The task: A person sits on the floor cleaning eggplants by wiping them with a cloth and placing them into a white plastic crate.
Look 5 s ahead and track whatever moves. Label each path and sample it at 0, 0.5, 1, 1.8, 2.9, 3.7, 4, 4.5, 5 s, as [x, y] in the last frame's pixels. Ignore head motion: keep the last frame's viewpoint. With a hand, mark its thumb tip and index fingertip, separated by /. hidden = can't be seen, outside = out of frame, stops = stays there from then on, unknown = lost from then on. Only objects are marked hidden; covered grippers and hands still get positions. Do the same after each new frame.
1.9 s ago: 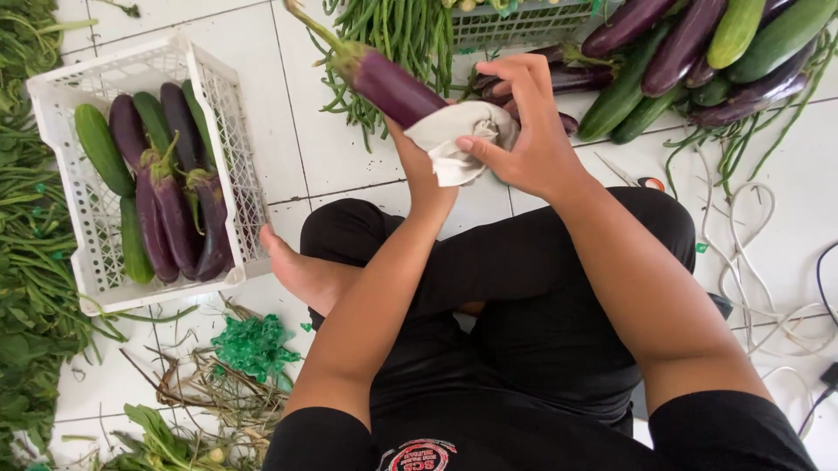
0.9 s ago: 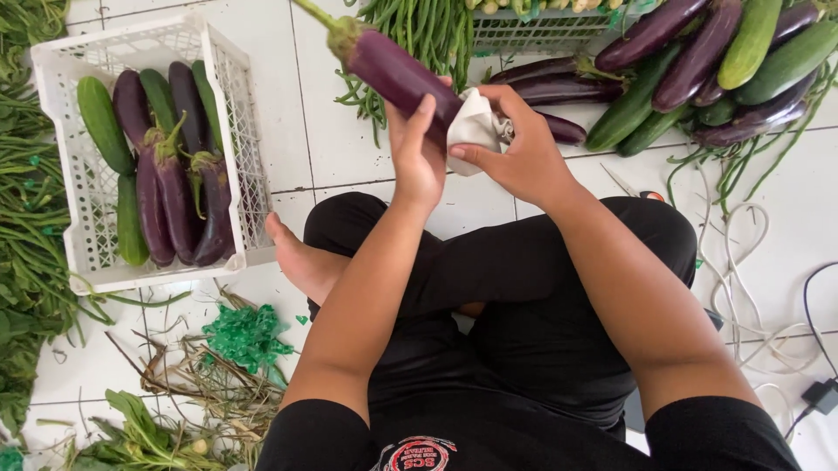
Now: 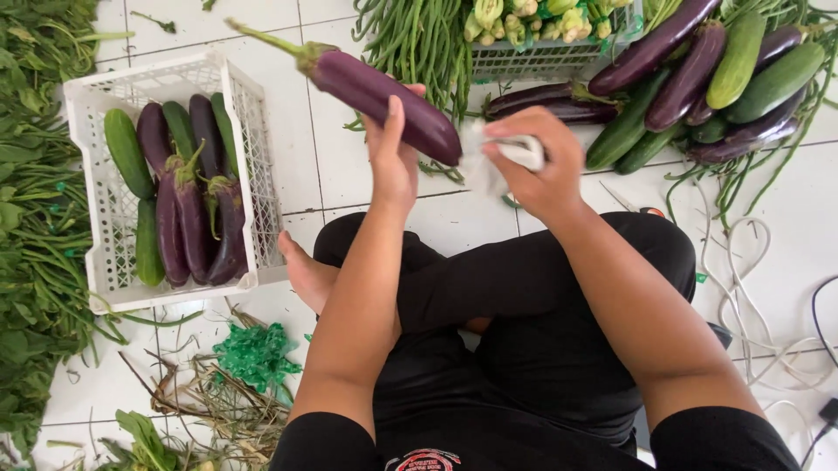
long purple eggplant: [382, 102] [384, 102] [406, 95] [474, 142] [479, 125] [511, 217] [605, 179] [619, 149] [598, 148]
white wiping cloth: [498, 157] [472, 123] [477, 184] [465, 101] [496, 115] [569, 222] [671, 196] [684, 177] [640, 169]
left hand: [393, 104]/[388, 79] [390, 96]/[383, 83] [442, 109]/[418, 80] [452, 142]/[470, 99] [471, 125]/[472, 100] outside/[512, 437] outside outside outside
right hand: [484, 151]/[497, 132] [465, 157]/[463, 101] [464, 180]/[468, 110] [471, 141]/[461, 92] [490, 148]/[501, 102] [531, 250]/[570, 210] [619, 228]/[660, 180] [605, 239]/[639, 182] [576, 218]/[594, 172]

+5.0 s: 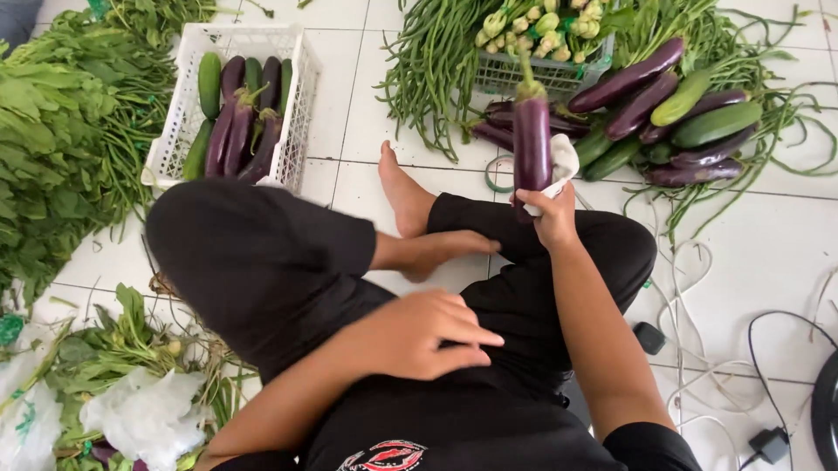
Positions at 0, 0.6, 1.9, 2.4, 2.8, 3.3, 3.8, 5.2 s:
long purple eggplant: [532, 147] [543, 138] [510, 144] [522, 146] [518, 142] [461, 148] [435, 175] [438, 169]
white wiping cloth: [560, 167] [563, 163] [534, 160] [548, 162] [545, 161] [495, 169] [496, 169] [442, 204]
left hand: [485, 358]/[495, 349] [466, 338]/[476, 296] [428, 346]/[429, 347] [443, 320]/[431, 323] [449, 338]/[438, 337] [465, 171]/[455, 163] [443, 181]/[442, 180] [425, 176]/[436, 151]
right hand: [511, 197]/[530, 168] [525, 172]/[533, 164] [491, 175]/[509, 166] [508, 183]/[532, 167] [500, 179]/[526, 166] [458, 203]/[475, 185] [495, 173]/[497, 163] [450, 168]/[462, 157]

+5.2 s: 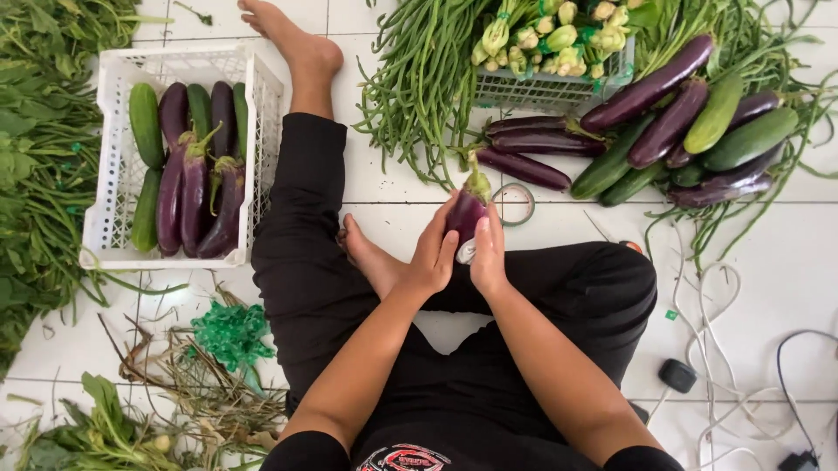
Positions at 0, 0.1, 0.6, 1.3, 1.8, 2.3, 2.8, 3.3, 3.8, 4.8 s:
long purple eggplant: [465, 218] [456, 217] [465, 194] [481, 192] [500, 221] [486, 209] [480, 224] [388, 206] [416, 204] [413, 199]
white wiping cloth: [467, 250] [463, 250] [457, 264] [472, 240] [506, 238] [495, 241] [483, 244] [442, 246] [461, 251] [433, 201]
left hand: [451, 230]/[458, 194] [450, 230]/[444, 193] [487, 227]/[451, 169] [471, 214]/[468, 179] [496, 247]/[492, 210] [499, 236]/[481, 188] [486, 270]/[470, 202] [407, 207]/[405, 195] [447, 218]/[420, 184] [406, 214]/[411, 181]
right hand: [476, 212]/[484, 190] [485, 218]/[461, 199] [476, 216]/[445, 230] [488, 215]/[495, 185] [530, 214]/[528, 191] [497, 225]/[472, 212] [496, 202]/[503, 186] [416, 255]/[429, 207] [433, 262]/[440, 222] [433, 234]/[445, 190]

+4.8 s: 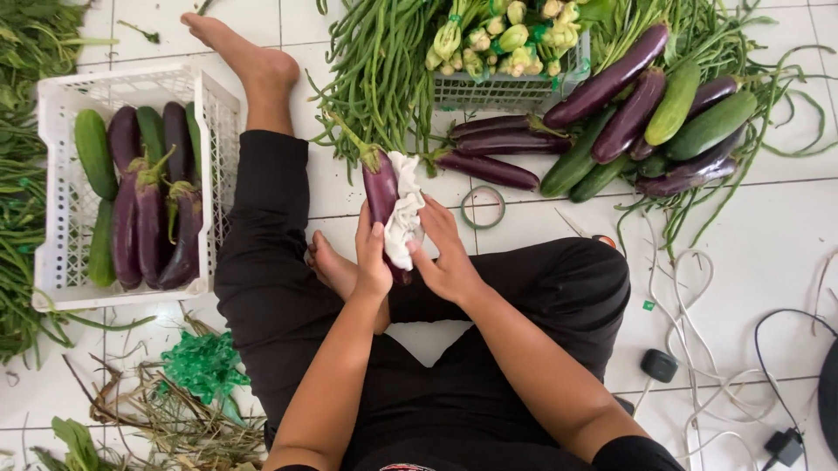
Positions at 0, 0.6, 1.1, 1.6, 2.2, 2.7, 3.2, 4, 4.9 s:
long purple eggplant: [385, 209] [404, 222] [418, 215] [361, 207] [372, 198] [423, 216] [377, 185] [366, 182] [382, 197]
white wiping cloth: [405, 209] [428, 231] [428, 254] [410, 263] [457, 214] [443, 195] [404, 229] [394, 235] [411, 244]
left hand: [378, 225]/[381, 191] [392, 225]/[400, 193] [407, 229]/[406, 197] [370, 218]/[344, 196] [393, 222]/[373, 194] [433, 238]/[419, 195] [379, 222]/[373, 180] [359, 233]/[359, 186] [375, 232]/[375, 190]
right hand: [408, 242]/[415, 198] [426, 231]/[421, 219] [430, 245]/[433, 205] [407, 274]/[389, 249] [448, 229]/[452, 198] [422, 226]/[442, 176] [405, 247]/[400, 200] [399, 260]/[394, 204] [393, 254]/[408, 190]

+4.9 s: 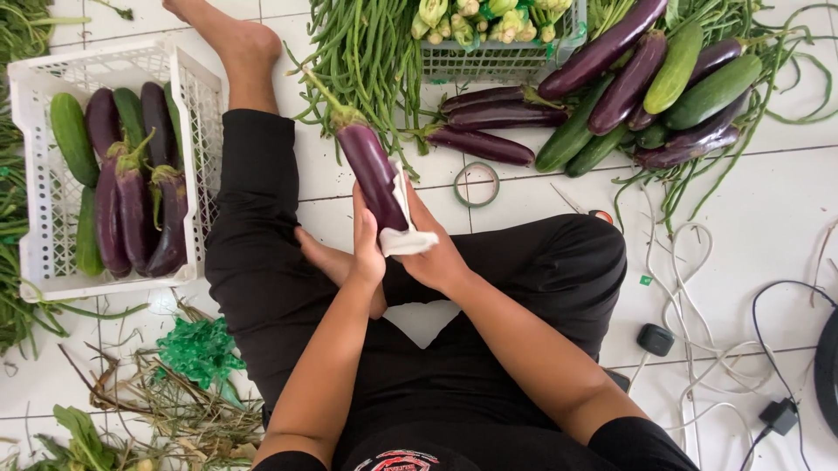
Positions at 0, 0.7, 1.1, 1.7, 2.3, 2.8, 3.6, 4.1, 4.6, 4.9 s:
long purple eggplant: [375, 177] [406, 175] [356, 196] [395, 207] [367, 165] [455, 180] [383, 168] [419, 170] [360, 167] [395, 166]
white wiping cloth: [405, 225] [437, 195] [423, 247] [448, 194] [389, 209] [450, 205] [411, 189] [453, 176] [433, 215] [428, 204]
left hand: [367, 214]/[367, 170] [409, 208]/[391, 176] [375, 202]/[361, 185] [401, 203]/[387, 181] [371, 197]/[353, 168] [461, 236]/[434, 176] [418, 214]/[366, 158] [447, 222]/[401, 164] [405, 208]/[353, 165] [405, 205]/[375, 161]
right hand: [387, 236]/[401, 169] [422, 219]/[427, 166] [408, 250]/[395, 207] [436, 256]/[423, 248] [397, 253]/[381, 219] [447, 202]/[438, 174] [409, 237]/[401, 189] [439, 199]/[439, 172] [416, 211]/[405, 179] [424, 205]/[428, 170]

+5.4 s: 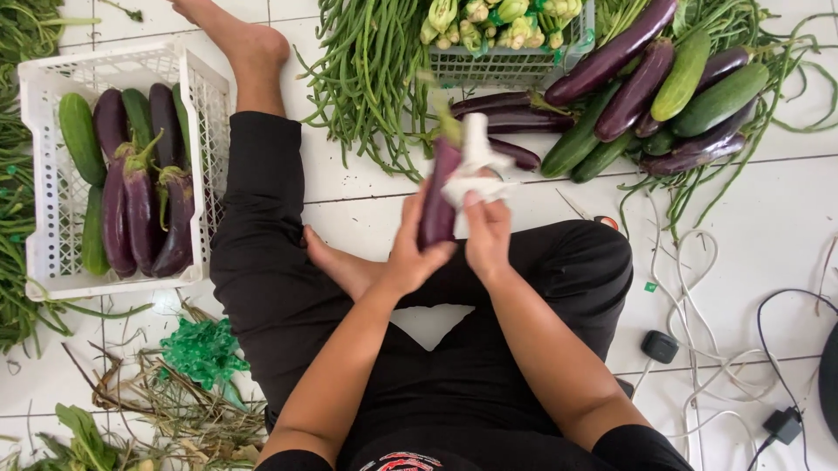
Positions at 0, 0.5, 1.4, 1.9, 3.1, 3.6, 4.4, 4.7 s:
long purple eggplant: [441, 190] [429, 176] [406, 198] [368, 185] [385, 203] [464, 249] [375, 204] [404, 212]
white wiping cloth: [477, 167] [441, 195] [428, 218] [419, 227] [429, 232] [490, 192] [437, 222] [457, 206]
left hand: [463, 245]/[430, 176] [445, 225]/[413, 174] [430, 245]/[415, 200] [400, 211]/[349, 172] [397, 214]/[364, 171] [474, 260]/[454, 209] [383, 211]/[363, 190] [419, 220]/[401, 189]
right hand: [469, 186]/[453, 205] [433, 218]/[438, 180] [421, 224]/[424, 190] [413, 229]/[419, 188] [414, 238]/[426, 237] [481, 179]/[487, 187] [414, 229]/[430, 211] [437, 202]/[448, 203]

